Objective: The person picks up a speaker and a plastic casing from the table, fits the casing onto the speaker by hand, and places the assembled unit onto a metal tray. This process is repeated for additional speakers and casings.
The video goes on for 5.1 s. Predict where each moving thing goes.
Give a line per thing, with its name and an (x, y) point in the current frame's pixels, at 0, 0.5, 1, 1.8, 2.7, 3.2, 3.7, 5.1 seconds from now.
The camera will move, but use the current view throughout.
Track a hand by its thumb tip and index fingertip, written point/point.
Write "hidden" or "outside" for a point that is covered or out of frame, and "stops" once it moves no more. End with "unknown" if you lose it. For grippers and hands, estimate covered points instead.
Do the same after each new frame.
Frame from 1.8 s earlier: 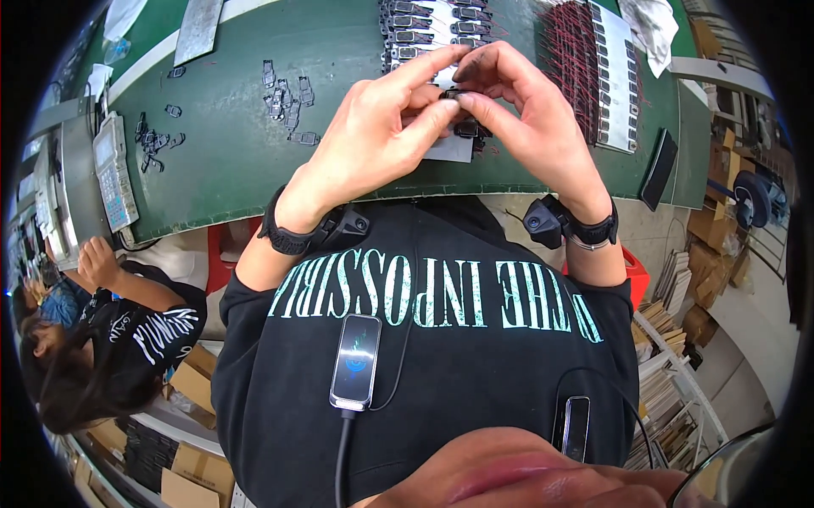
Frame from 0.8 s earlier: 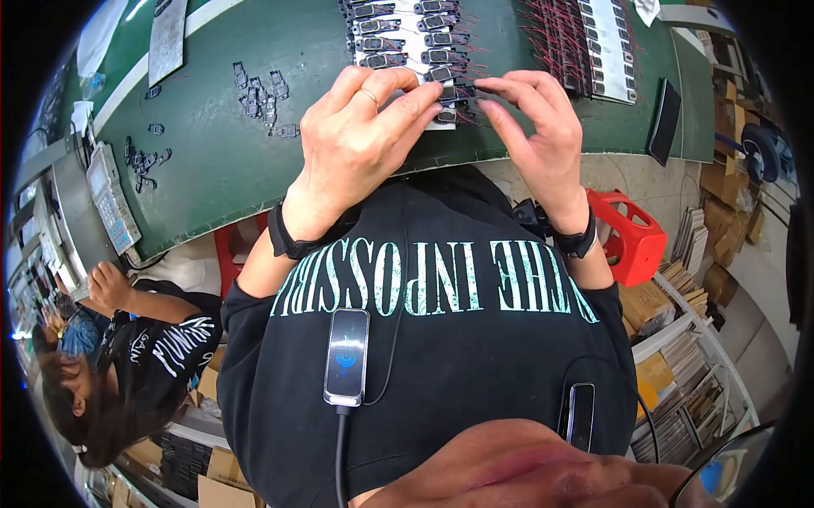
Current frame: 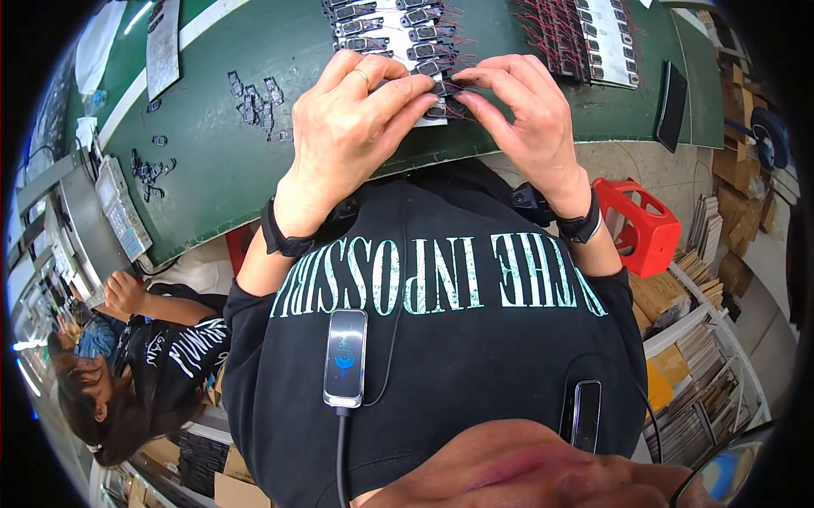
black cased speaker with wires: (443, 88) (444, 87) (446, 83) (439, 82) (429, 70) (444, 68) (444, 76) (438, 92)
left hand: (418, 96)/(422, 83) (419, 93)/(423, 82) (423, 94)/(432, 73) (415, 91)/(425, 69) (404, 66)/(407, 45) (424, 68)/(416, 23) (421, 63)/(422, 18) (420, 119)/(427, 99)
right hand: (470, 97)/(469, 78) (468, 96)/(472, 80) (481, 95)/(478, 72) (475, 96)/(469, 70) (457, 87)/(454, 60) (453, 79)/(442, 54) (464, 77)/(452, 61) (485, 80)/(474, 62)

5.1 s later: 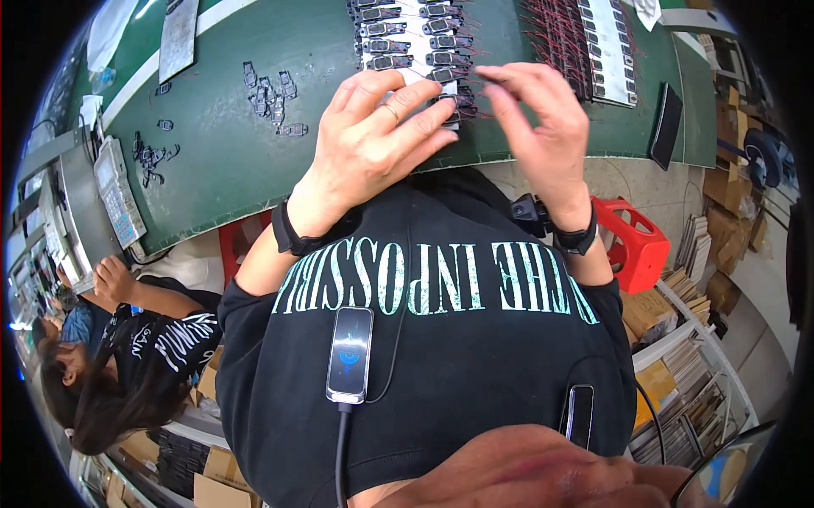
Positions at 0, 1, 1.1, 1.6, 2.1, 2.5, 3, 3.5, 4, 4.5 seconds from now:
black plastic casing: hidden hidden hidden hidden (252, 58) (424, 58) (415, 63) (420, 73) (422, 88) (377, 91)
small speaker with red wires: hidden hidden hidden hidden (615, 72) (440, 58) (419, 63) (423, 73) (425, 88) (379, 91)
left hand: (432, 122)/(443, 103) (404, 121)/(424, 100) (398, 120)/(415, 100) (238, 89)/(231, 87) (262, 63)/(256, 60) (417, 64)/(425, 33) (416, 79)/(422, 44) (421, 84)/(421, 56) (421, 94)/(421, 73) (370, 92)/(361, 83)
right hand: (498, 90)/(490, 72) (628, 14)/(624, 4) (620, 6)/outside outside (627, 80)/(618, 55) (467, 63)/(455, 42) (450, 62)/(443, 45) (449, 69)/(442, 57) (443, 80)/(440, 66) (573, 72)/(559, 42)

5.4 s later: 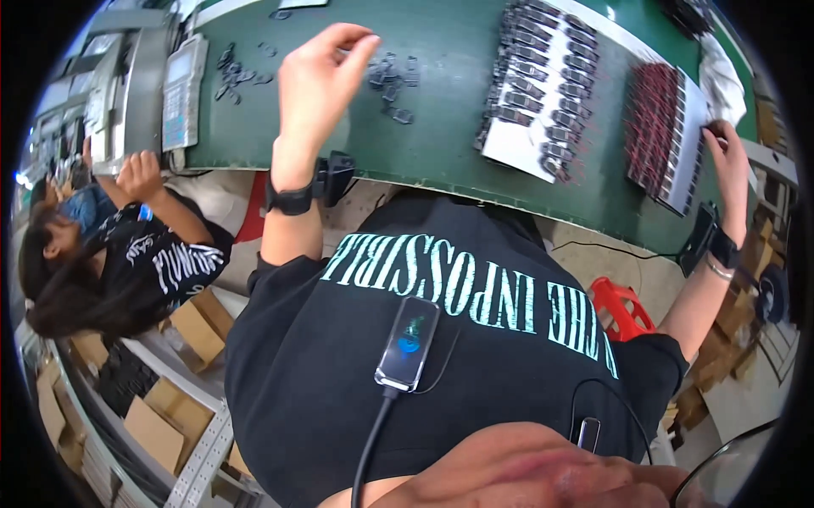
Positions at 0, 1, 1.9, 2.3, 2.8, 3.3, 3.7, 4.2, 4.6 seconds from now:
black plastic casing: hidden (537, 109) (539, 116) (536, 127) (502, 135) (497, 131) stops
small speaker with red wires: hidden (549, 116) (543, 118) (540, 128) (506, 136) (500, 132) stops
left hand: (369, 40)/(364, 38) (528, 116)/(542, 89) (530, 123)/(538, 98) (523, 129)/(532, 111) (487, 134)/(483, 123) (474, 124)/(461, 116) (340, 48)/(342, 65) (371, 99)/(359, 96) (412, 95)/(407, 84)
right hand: (709, 129)/(711, 124) (558, 127)/(553, 106) (557, 120)/(552, 106) (551, 127)/(551, 107) (588, 152)/(588, 123) (722, 179)/(721, 163) (704, 143)/(707, 131) (721, 142)/(724, 132) (663, 174)/(657, 155)

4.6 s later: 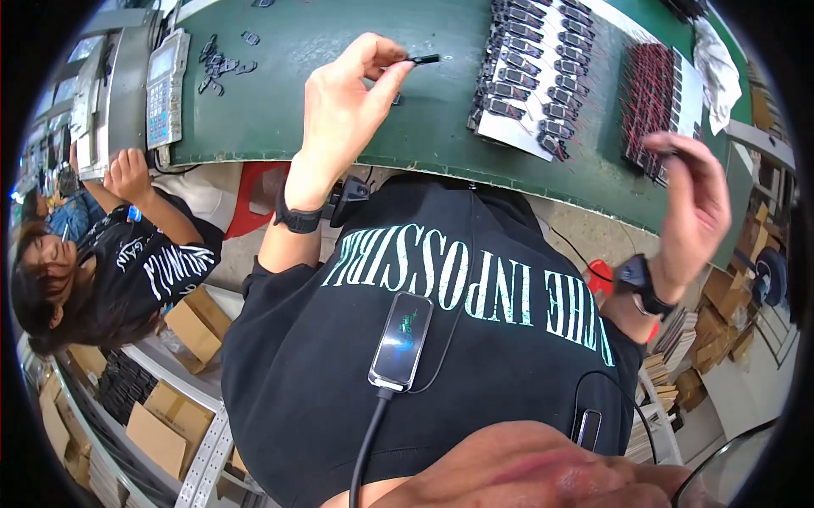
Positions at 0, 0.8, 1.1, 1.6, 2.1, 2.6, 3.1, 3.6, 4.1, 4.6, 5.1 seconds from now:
black plastic casing: (424, 60) (529, 79) (525, 76) (532, 94) (532, 95) (535, 88) (530, 98) (524, 112) (523, 107) stops
small speaker with red wires: (666, 154) (537, 83) (530, 79) (536, 95) (536, 96) (538, 89) (533, 99) (526, 112) (526, 107) stops
left hand: (409, 71)/(404, 60) (514, 85)/(526, 68) (510, 83)/(524, 61) (515, 92)/(532, 76) (516, 96)/(531, 79) (520, 88)/(534, 74) (518, 96)/(531, 83) (514, 109)/(523, 97) (510, 101)/(520, 92) (515, 97)/(525, 90) (520, 105)/(529, 94)
right hand: (670, 154)/(664, 135) (545, 95)/(543, 77) (547, 90)/(543, 74) (551, 97)/(544, 78) (550, 104)/(544, 85) (552, 95)/(546, 86) (541, 102)/(541, 90) (537, 115)/(535, 98) (538, 118)/(540, 98) (542, 117)/(543, 99) (545, 110)/(545, 103)

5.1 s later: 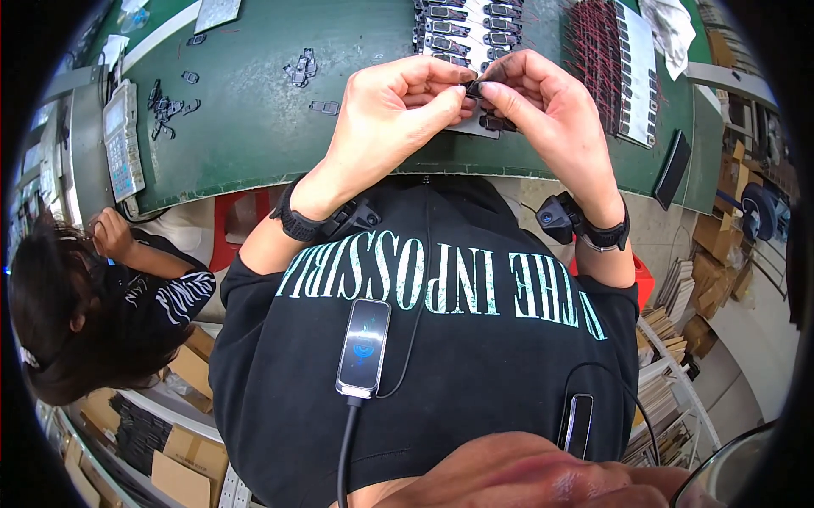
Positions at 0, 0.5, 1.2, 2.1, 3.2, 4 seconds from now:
black plastic casing: (471, 89) (473, 88) (475, 72) (481, 75) (419, 113) (443, 104)
small speaker with red wires: (474, 89) (476, 88) (479, 72) (484, 75) (422, 113) (447, 104)
left hand: (460, 90)/(470, 75) (461, 90)/(472, 76) (458, 77)/(468, 62) (467, 84)/(474, 68) (411, 107)/(407, 103) (418, 111)/(422, 100)
right hand: (490, 90)/(490, 82) (487, 91)/(490, 81) (492, 79)/(497, 71) (495, 77)/(500, 69) (520, 101)/(510, 76) (515, 119)/(505, 103)

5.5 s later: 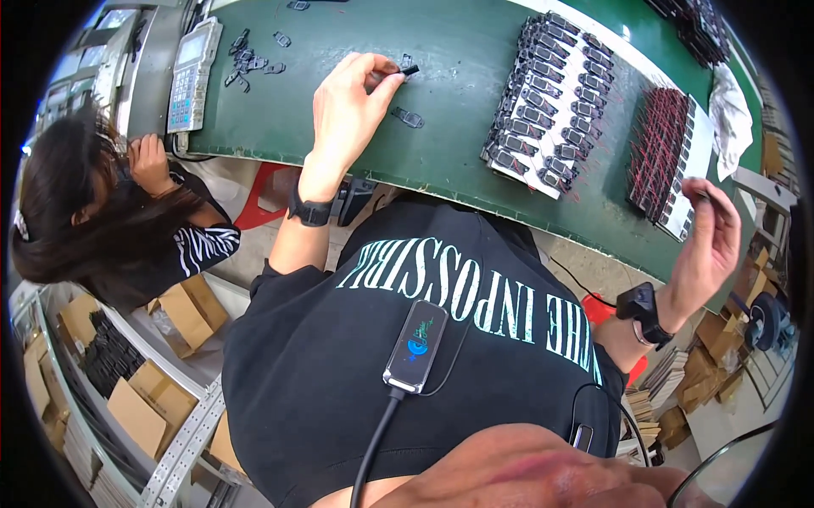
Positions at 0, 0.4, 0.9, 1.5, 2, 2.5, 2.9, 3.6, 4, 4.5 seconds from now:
black plastic casing: (408, 71) (543, 95) (546, 95) (553, 108) (554, 121) (558, 114) (592, 126) (692, 108) (702, 115) (702, 115)
small speaker with red wires: (698, 194) (554, 100) (551, 97) (557, 110) (557, 122) (560, 116) (595, 127) (692, 109) (703, 117) (703, 117)
black plastic casing: hidden hidden hidden hidden hidden hidden hidden (392, 65) (395, 69) (477, 25)
left hand: (400, 76)/(391, 66) (525, 100)/(539, 79) (533, 107)/(545, 76) (540, 113)/(544, 96) (547, 123)/(549, 109) (543, 104)/(543, 92) (520, 92)/(512, 79) (385, 71)/(374, 66) (390, 73)/(381, 60) (456, 29)/(466, 11)
right hand: (707, 202)/(709, 182) (566, 115)/(563, 92) (568, 108)/(566, 89) (569, 114)/(564, 101) (564, 121)/(560, 91) (585, 135)/(587, 89) (610, 140)/(604, 120) (694, 111)/(692, 106) (700, 163)/(703, 152) (695, 182)/(696, 174)

